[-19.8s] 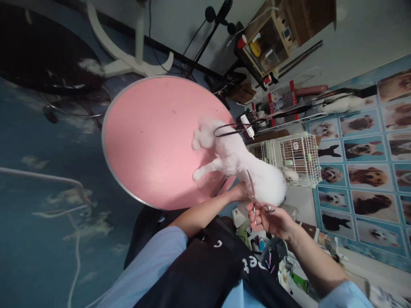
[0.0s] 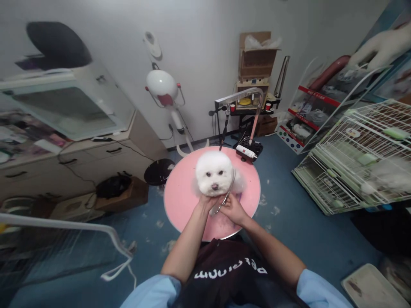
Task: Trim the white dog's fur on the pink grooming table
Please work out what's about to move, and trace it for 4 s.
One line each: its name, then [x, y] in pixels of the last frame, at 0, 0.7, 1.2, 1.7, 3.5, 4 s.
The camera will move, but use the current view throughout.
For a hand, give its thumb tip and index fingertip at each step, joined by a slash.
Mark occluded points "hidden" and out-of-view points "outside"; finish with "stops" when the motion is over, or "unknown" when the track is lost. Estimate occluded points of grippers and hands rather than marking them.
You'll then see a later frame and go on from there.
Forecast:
steel grooming scissors: [225, 198] [229, 192] [233, 189] [236, 170] [236, 194] [243, 187]
right hand: [217, 208]/[221, 199] [223, 201]/[224, 192] [229, 198]/[229, 190] [240, 183]/[235, 179] [228, 205]/[234, 195] [238, 201]/[243, 190]

